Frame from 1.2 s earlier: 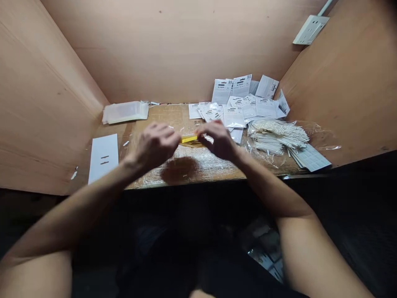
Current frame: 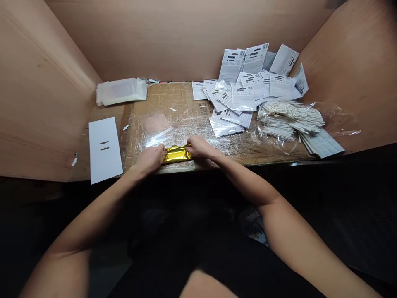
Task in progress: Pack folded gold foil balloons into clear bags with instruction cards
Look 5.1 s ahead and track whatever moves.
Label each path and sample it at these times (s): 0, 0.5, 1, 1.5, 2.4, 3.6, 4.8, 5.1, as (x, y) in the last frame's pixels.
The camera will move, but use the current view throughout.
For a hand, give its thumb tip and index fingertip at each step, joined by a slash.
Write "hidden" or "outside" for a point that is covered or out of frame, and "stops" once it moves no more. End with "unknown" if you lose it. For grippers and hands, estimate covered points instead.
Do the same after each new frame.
gold foil balloon: (176, 154) (179, 143) (185, 166) (184, 160) (177, 169) (201, 183) hidden hidden
white folding instruction card: (105, 149) (105, 149) (105, 149) (105, 149) (99, 157) (197, 181) (207, 151) (209, 152)
left hand: (164, 153)/(163, 155) (181, 146)/(184, 145) (176, 156)/(180, 157) (187, 167)/(188, 160) (109, 161)/(93, 160) (186, 163)/(181, 165) (196, 144)/(191, 140) (199, 145)/(194, 143)
right hand: (187, 150)/(189, 152) (197, 123)/(194, 129) (195, 142)/(190, 143) (186, 162)/(182, 151) (180, 166)/(186, 168) (188, 168)/(197, 170) (273, 119)/(267, 121) (276, 117)/(273, 119)

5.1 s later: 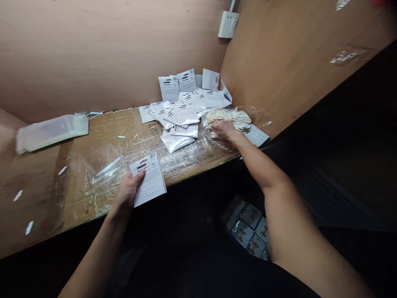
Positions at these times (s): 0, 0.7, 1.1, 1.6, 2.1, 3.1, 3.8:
white folding instruction card: (148, 179) (145, 183) (127, 193) (130, 202) (138, 204) (126, 212) (131, 211)
clear plastic bag: (104, 161) (104, 161) (104, 161) (103, 173) (86, 172) (122, 191) (134, 176)
left hand: (150, 170)/(148, 168) (151, 172)/(152, 173) (144, 177)/(138, 174) (93, 179)/(80, 182) (80, 172)/(70, 179) (115, 187)/(122, 184) (136, 193)/(137, 190)
right hand: (218, 126)/(217, 128) (167, 184)/(166, 184) (162, 171)/(160, 171) (154, 185)/(155, 182) (159, 189)/(158, 183) (150, 197)/(151, 199) (158, 197)/(160, 198)

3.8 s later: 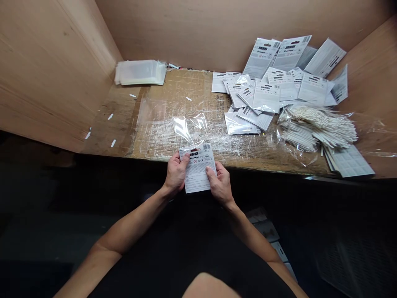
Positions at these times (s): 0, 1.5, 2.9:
white folding instruction card: (198, 168) (209, 136) (206, 155)
clear plastic bag: (192, 137) (209, 136) (206, 155)
left hand: (192, 152)/(190, 150) (208, 150)/(208, 149) (202, 162)/(204, 164)
right hand: (207, 166)/(206, 167) (213, 157)/(208, 157) (211, 165)/(216, 164)

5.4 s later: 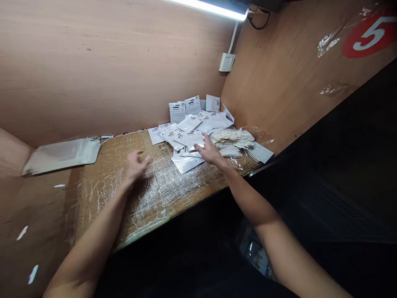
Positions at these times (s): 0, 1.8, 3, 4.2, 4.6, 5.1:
loose pile of balloon packets: (191, 128) (144, 146) (138, 156) (139, 160) stops
small stack of balloon packets: hidden hidden hidden (136, 215) (135, 256) (140, 206)
left hand: (156, 161)/(152, 149) (155, 169)/(145, 158) (150, 177)/(138, 165) (125, 205)/(123, 197) (136, 267)/(139, 263) (136, 220)/(133, 217)
right hand: (193, 145)/(199, 135) (182, 122)/(187, 118) (172, 175)/(171, 163) (147, 183)/(139, 181) (161, 243)/(145, 239) (171, 198)/(158, 190)

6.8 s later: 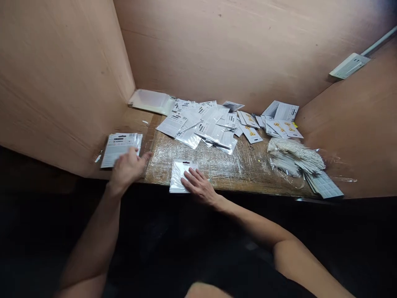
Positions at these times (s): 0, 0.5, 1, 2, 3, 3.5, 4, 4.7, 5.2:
small stack of balloon packets: (121, 149) (121, 149) (121, 149) (121, 149) (121, 149) (121, 149) (127, 155) hidden hidden
thick stack of balloon packets: (183, 177) (166, 160) (163, 156) (151, 174) (179, 173) (126, 193) (118, 206) (149, 186) (136, 186)
left hand: (149, 153)/(138, 153) (167, 160)/(164, 154) (164, 156)/(159, 152) (149, 173)/(145, 167) (165, 172)/(164, 165) (115, 190)/(107, 189) (97, 203)/(96, 201) (142, 180)/(139, 179) (130, 181)/(126, 181)
right hand: (187, 189)/(179, 180) (206, 138)/(207, 132) unknown

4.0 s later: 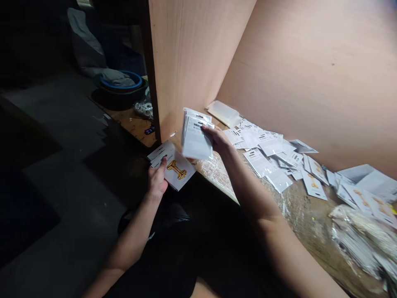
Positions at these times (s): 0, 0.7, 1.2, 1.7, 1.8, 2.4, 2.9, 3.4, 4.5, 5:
thick stack of balloon packets: (173, 166) (197, 166) (192, 160) (239, 153) (246, 155) (253, 169) (251, 171) (258, 163) (263, 169) (263, 165)
left hand: (166, 155)/(163, 155) (195, 158)/(193, 157) (193, 154)/(186, 153) (245, 157)/(231, 144) (248, 163)/(237, 146) (254, 166)/(248, 159) (239, 153)/(236, 153) (258, 177)/(248, 153) (277, 178)/(264, 167) (255, 161)/(249, 160)
right hand: (196, 126)/(194, 130) (222, 139)/(226, 139) (246, 196)/(241, 191) (259, 174)/(276, 169) (259, 174)/(280, 159) (261, 172)/(263, 155) (279, 173)/(271, 177) (277, 173)/(283, 155) (267, 175)/(263, 174) (263, 172)/(268, 165)

